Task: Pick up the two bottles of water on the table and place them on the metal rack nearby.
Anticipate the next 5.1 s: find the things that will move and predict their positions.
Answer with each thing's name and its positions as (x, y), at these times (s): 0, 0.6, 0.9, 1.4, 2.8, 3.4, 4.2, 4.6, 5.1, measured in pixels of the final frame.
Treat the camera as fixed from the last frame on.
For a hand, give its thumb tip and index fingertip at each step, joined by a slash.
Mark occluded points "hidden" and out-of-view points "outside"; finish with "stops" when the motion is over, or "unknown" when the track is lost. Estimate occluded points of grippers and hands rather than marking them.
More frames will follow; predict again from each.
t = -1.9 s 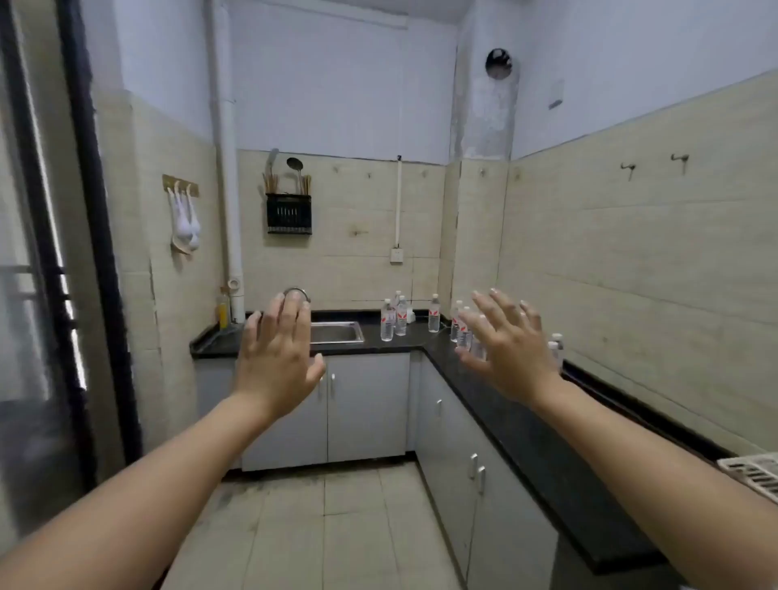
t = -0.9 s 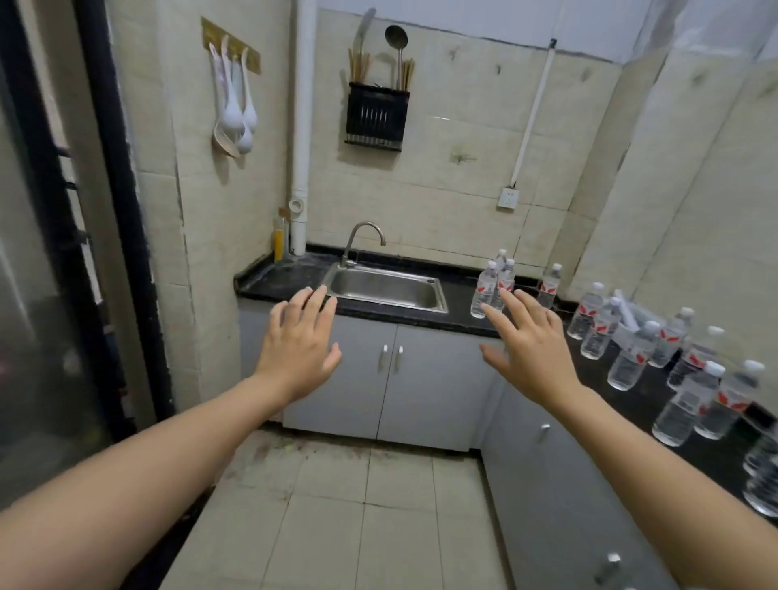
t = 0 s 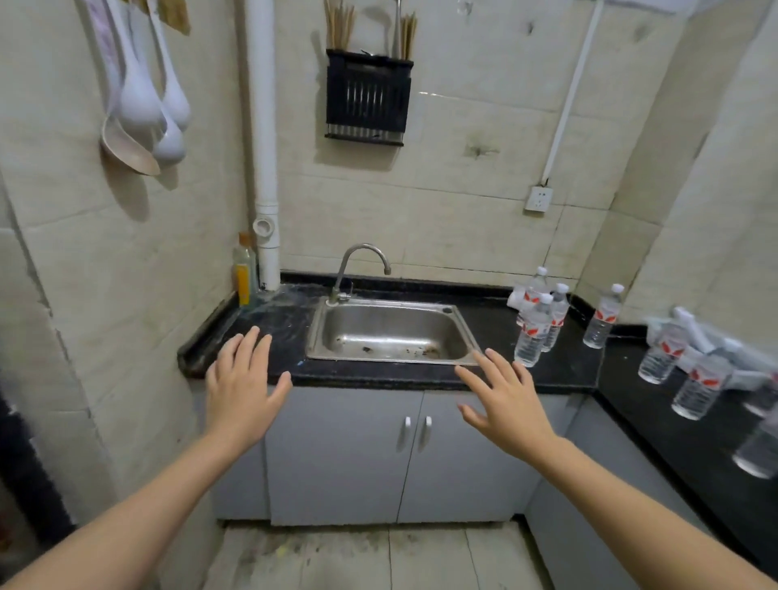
clear water bottle with red label: (532, 331) (532, 331) (532, 331) (532, 331) (531, 325) (528, 322) (612, 373) (734, 503) outside
clear water bottle with red label: (554, 319) (554, 319) (554, 319) (554, 319) (552, 316) (565, 324) (671, 470) outside outside
left hand: (284, 372)/(262, 341) (434, 371)/(423, 346) (519, 386)/(498, 368) (537, 358)/(518, 341) (548, 317)/(529, 306) (543, 316)/(530, 304) (628, 370)/(628, 351) (766, 508)/(775, 474) outside
right hand: (461, 415)/(462, 375) (553, 437)/(565, 425) (611, 428)/(624, 407) (590, 371)/(603, 356) (547, 317)/(555, 299) (555, 320)/(570, 309) (658, 453)/(703, 452) outside outside

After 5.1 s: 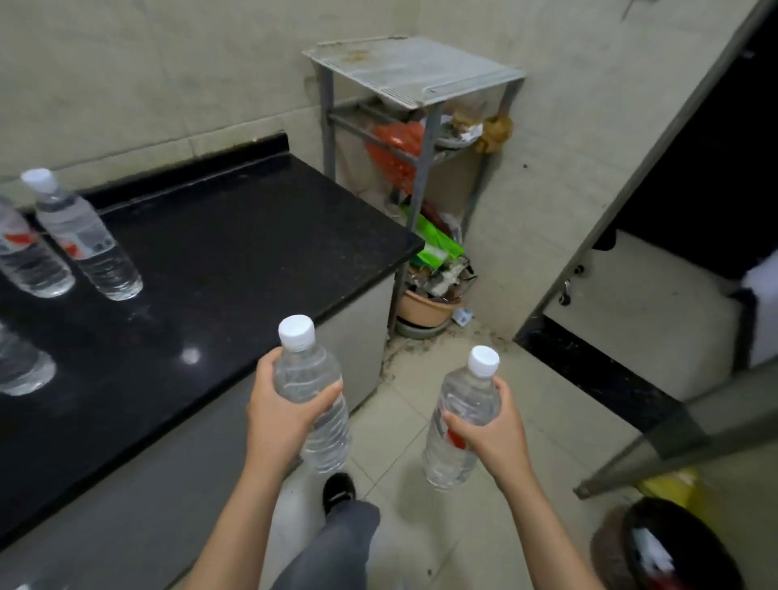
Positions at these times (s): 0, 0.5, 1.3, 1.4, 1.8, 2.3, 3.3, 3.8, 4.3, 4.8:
clear water bottle with red label: (312, 395) (396, 218) (537, 107) (560, 76) (560, 12) outside outside outside outside outside
clear water bottle with red label: (462, 417) (490, 264) (605, 138) (618, 110) (591, 47) outside outside stops
left hand: (341, 387)/(299, 347) (417, 226)/(385, 207) (537, 122)/(514, 99) (554, 89)/(526, 72) (543, 21)/(521, 0) outside outside outside outside outside
right hand: (441, 417)/(473, 372) (477, 276)/(502, 247) (586, 149)/(611, 128) (607, 116)/(621, 101) (568, 64)/(596, 30) outside outside outside (437, 13)/outside (425, 11)/outside

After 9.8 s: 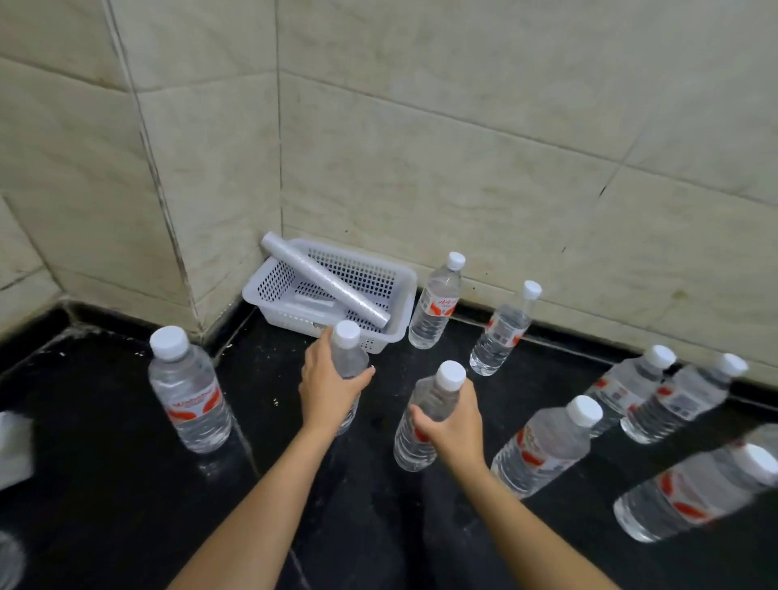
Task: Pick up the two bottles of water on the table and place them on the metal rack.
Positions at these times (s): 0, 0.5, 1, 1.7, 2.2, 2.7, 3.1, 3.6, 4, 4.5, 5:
clear water bottle with red label: (346, 372) (344, 408) (353, 521) outside outside outside outside outside outside outside outside
clear water bottle with red label: (428, 417) (428, 415) (447, 476) outside outside outside outside outside outside outside outside
left hand: (375, 369)/(330, 328) (373, 419)/(338, 375) (395, 534)/(351, 478) outside/(537, 582) outside outside outside outside outside outside outside
right hand: (410, 407)/(439, 378) (411, 409)/(438, 377) (437, 486)/(468, 447) outside outside unknown

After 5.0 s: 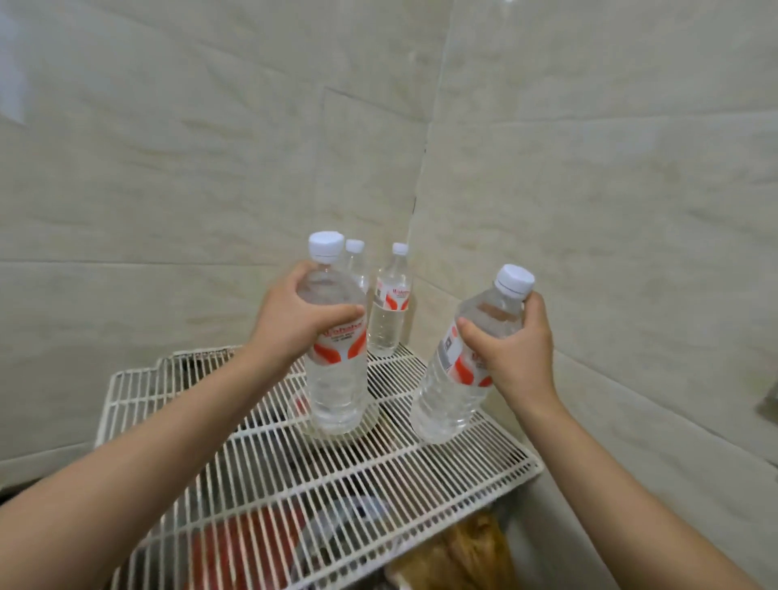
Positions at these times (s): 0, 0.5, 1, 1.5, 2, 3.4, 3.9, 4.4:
clear water bottle with red label: (333, 336) (359, 318) stops
clear water bottle with red label: (469, 358) (418, 306) (405, 317) (406, 324) stops
left hand: (365, 308)/(342, 272) (386, 298)/(362, 267) (396, 301)/(368, 276) (352, 330)/(305, 303) outside unknown
right hand: (453, 318)/(492, 294) (402, 275)/(427, 260) (386, 296)/(405, 277) (384, 343)/(405, 307) outside/(73, 504) unknown

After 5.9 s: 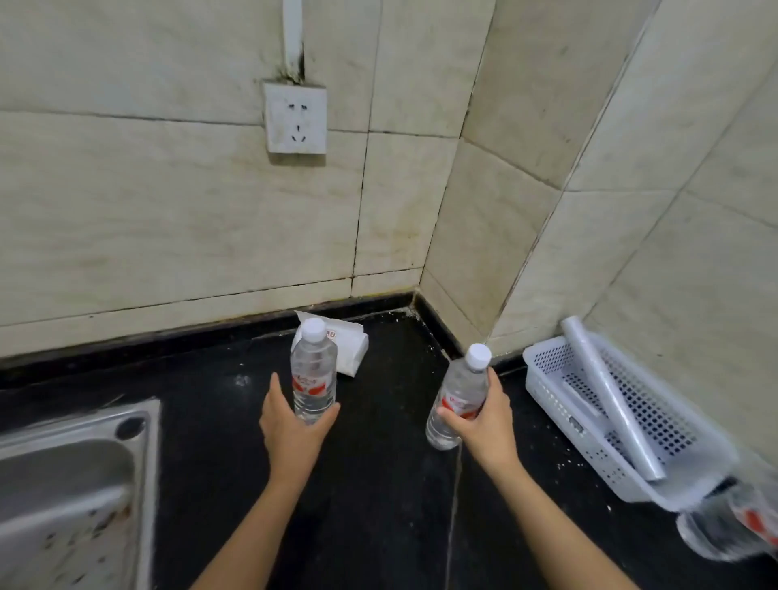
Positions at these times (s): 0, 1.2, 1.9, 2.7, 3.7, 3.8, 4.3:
clear water bottle with red label: (314, 371) (393, 534) outside hidden hidden hidden hidden
clear water bottle with red label: (458, 398) outside hidden hidden hidden hidden hidden
left hand: (335, 408)/(273, 374) (419, 571)/(411, 503) unknown
right hand: (429, 413)/(472, 368) outside unknown

